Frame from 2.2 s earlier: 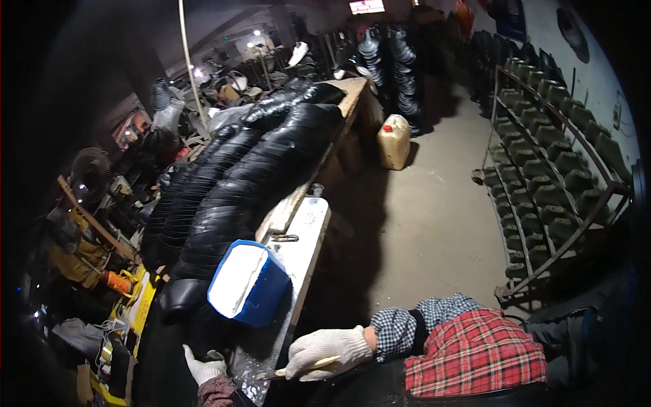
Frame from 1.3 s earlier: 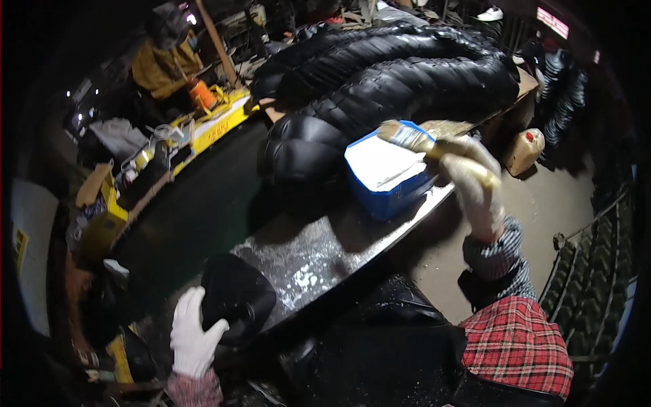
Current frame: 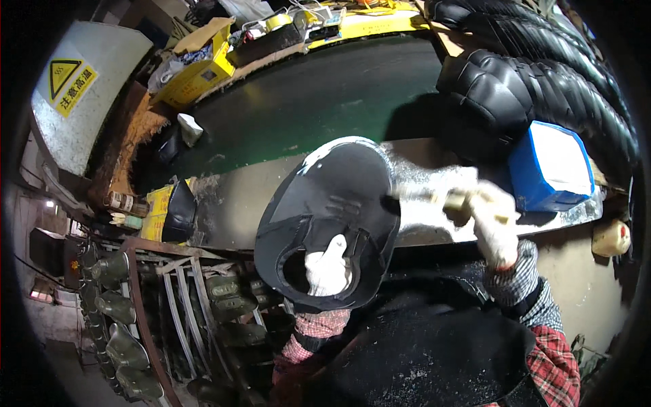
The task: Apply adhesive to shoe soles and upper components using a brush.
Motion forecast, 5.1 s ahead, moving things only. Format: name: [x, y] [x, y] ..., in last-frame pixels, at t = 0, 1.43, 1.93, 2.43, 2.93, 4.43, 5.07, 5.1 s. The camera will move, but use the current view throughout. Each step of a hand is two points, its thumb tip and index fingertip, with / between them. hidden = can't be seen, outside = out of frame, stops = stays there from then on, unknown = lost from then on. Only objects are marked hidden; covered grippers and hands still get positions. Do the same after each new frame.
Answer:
wooden-handled glue brush: [448, 198] [462, 273] [432, 259] [425, 225] [377, 284] [584, 178] [386, 182] [395, 191]
black leather shoe upper: [329, 222] [325, 232] [309, 224] [197, 142] stops
green shoe last with white insole: hidden hidden hidden hidden outside [347, 254] [342, 261] [342, 261]
left hand: [305, 261]/[310, 278] [368, 263]/[354, 235] [337, 254]/[324, 235] [243, 182]/[247, 170] outside [307, 270]/[345, 269] [305, 291]/[356, 289] [303, 290]/[354, 286]
right hand: [451, 193]/[436, 182] [491, 265]/[485, 253] [449, 277]/[442, 257] [452, 233]/[444, 216] [398, 275]/[387, 269] [582, 171]/[583, 165] [385, 193]/[380, 189] [394, 201]/[390, 197]

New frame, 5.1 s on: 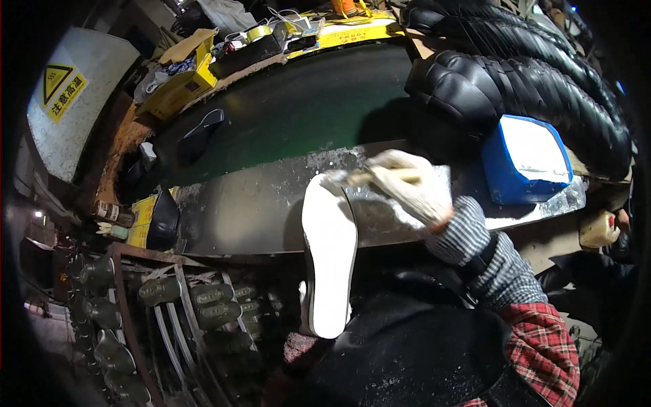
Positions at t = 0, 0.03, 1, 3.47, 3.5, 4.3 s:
wooden-handled glue brush: [374, 176] [383, 185] [390, 261] [424, 64] [426, 66] [538, 59]
green shoe last with white insole: [330, 254] [329, 255] [326, 240] [231, 100] stops
black leather shoe upper: hidden hidden hidden [429, 128] [429, 127] [310, 189]
left hand: [291, 283]/[342, 284] [290, 283]/[340, 281] [291, 267]/[332, 254] [404, 119]/[420, 127] [401, 117]/[416, 127] [300, 237]/[295, 211]
right hand: [373, 186]/[369, 183] [381, 194]/[378, 191] [384, 278]/[382, 265] [439, 99]/[433, 92] [438, 102]/[432, 95] [533, 73]/[528, 56]

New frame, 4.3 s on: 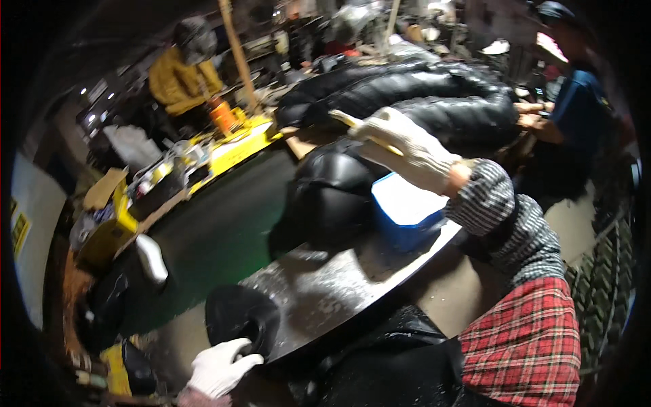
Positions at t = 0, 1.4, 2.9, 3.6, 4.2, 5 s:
wooden-handled glue brush: [364, 129] [370, 237] [363, 339] [366, 323] [272, 404] [337, 293]
black leather shoe upper: [242, 321] [263, 342] [256, 300] [263, 341] [280, 327] [169, 305]
left hand: [253, 360]/[239, 341] [280, 353]/[278, 350] [250, 353]/[252, 342] [298, 356]/[289, 345] [300, 366]/[296, 351] [197, 310]/[187, 299]
right hand: [364, 146]/[355, 133] [390, 243]/[377, 231] [373, 330]/[370, 319] [385, 324]/[372, 313] [314, 405]/[292, 400] [356, 294]/[348, 283]

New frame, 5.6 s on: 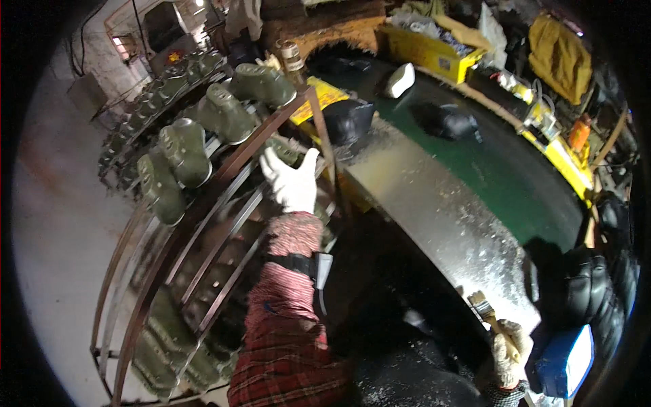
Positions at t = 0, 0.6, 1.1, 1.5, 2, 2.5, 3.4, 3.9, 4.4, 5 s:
wooden-handled glue brush: [492, 322] [489, 334] [578, 377] [569, 387] [492, 330] [516, 306] [537, 300] [506, 300] [557, 381] hidden
green shoe last with white insole: [288, 155] [297, 179] [463, 266] [436, 282] [442, 296] [452, 291] [439, 303] [431, 262] [442, 110] [442, 110]
black leather shoe upper: hidden hidden hidden hidden hidden hidden hidden hidden [587, 301] [590, 262]
left hand: [314, 154]/[267, 149] [278, 228]/[253, 225] [409, 258]/[440, 276] [408, 287]/[426, 327] [409, 283]/[438, 302] [419, 281]/[444, 306] [401, 287]/[429, 309] [406, 259]/[430, 303] [505, 191]/[509, 227] [515, 244]/[524, 233]
right hand: [498, 337]/[501, 327] [483, 337]/[486, 323] [582, 372]/[582, 372] [570, 394]/[570, 389] [504, 337]/[505, 327] [515, 313]/[507, 308] [547, 309]/[544, 302] [496, 320]/[499, 305] [547, 400]/[554, 390] unknown

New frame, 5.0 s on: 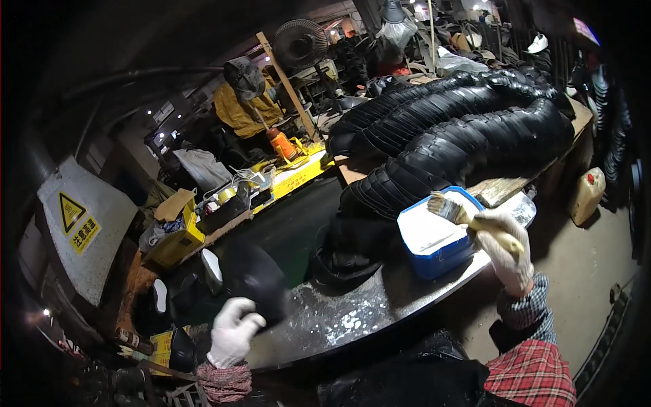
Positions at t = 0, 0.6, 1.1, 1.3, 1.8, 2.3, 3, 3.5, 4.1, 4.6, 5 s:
wooden-handled glue brush: [474, 221] [484, 251] [321, 295] [280, 305] [241, 365] [254, 394] [328, 323] [352, 337] [328, 294] [373, 306] [350, 322]
black leather shoe upper: [254, 282] [278, 333] [275, 359] [272, 363] [269, 333] [277, 325] [262, 321] [272, 343] [287, 351] [228, 297] [204, 291]
left hand: [257, 319]/[255, 307] [259, 341]/[248, 324] [293, 365]/[295, 364] [293, 371]/[291, 364] [307, 362]/[307, 351] [307, 366]/[307, 354] [280, 336]/[272, 325] [287, 346]/[304, 344] [302, 356]/[308, 347] [248, 310]/[241, 298] [221, 393]/[221, 386]
right hand: [481, 235]/[479, 222] [483, 257]/[487, 248] [335, 310]/[331, 293] [294, 313]/[290, 302] [255, 385]/[244, 365] [263, 406]/[250, 390] [332, 325]/[330, 318] [365, 350]/[356, 339] [338, 305]/[333, 288] [389, 312]/[384, 300] [366, 322]/[361, 311]

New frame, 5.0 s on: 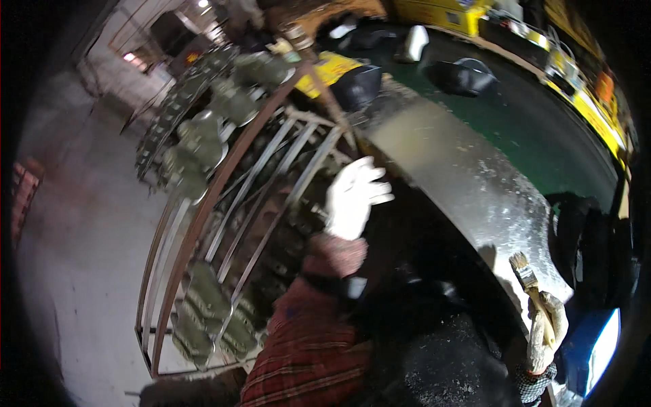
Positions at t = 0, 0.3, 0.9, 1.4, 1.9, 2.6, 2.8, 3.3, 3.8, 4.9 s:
wooden-handled glue brush: [532, 290] [486, 290] [604, 330] hidden [525, 279] [490, 293] [465, 314] [547, 251] [502, 252] hidden
green shoe last with white insole: hidden [204, 291] [372, 215] [485, 259] [468, 238] [471, 251] [474, 247] [467, 255] [469, 219] [554, 113]
black leather shoe upper: hidden hidden hidden [568, 232] [568, 232] [568, 232] [568, 232] [568, 232] [568, 232] [556, 196]
left hand: [364, 173]/[369, 163] [196, 283]/[190, 278] [332, 231]/[378, 215] [437, 249]/[472, 267] [429, 240]/[452, 268] [426, 239]/[456, 263] [431, 239]/[461, 257] [426, 246]/[452, 264] [424, 211]/[452, 231] [522, 213]/[536, 202]
right hand: [538, 315]/[544, 298] [504, 315]/[508, 293] unknown

